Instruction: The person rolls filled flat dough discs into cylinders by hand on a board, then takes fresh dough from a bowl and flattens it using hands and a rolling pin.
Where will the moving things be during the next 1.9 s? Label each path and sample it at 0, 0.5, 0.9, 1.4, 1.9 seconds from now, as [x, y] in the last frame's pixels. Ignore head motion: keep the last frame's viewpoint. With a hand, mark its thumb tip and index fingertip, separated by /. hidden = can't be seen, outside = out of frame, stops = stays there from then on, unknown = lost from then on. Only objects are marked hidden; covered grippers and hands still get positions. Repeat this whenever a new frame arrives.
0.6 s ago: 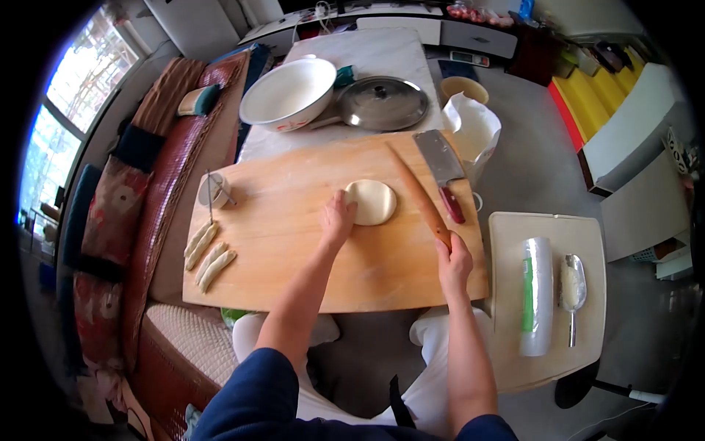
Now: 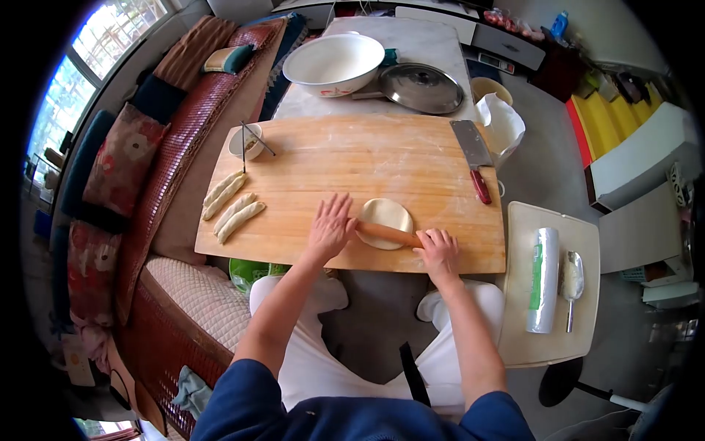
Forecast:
wooden rolling pin: [386, 233] [390, 207] [394, 188] [377, 229] [384, 214]
flat round dough disc: [384, 223] [385, 214] [386, 205] [376, 232] [378, 224]
left hand: [352, 218]/[348, 198] [362, 179]/[365, 161] [372, 155]/[369, 138] [349, 207]/[352, 189] [359, 221]/[360, 191]
right hand: [417, 250]/[421, 232] [420, 207]/[432, 191] [425, 182]/[438, 168] [400, 246]/[418, 217] [413, 217]/[418, 222]

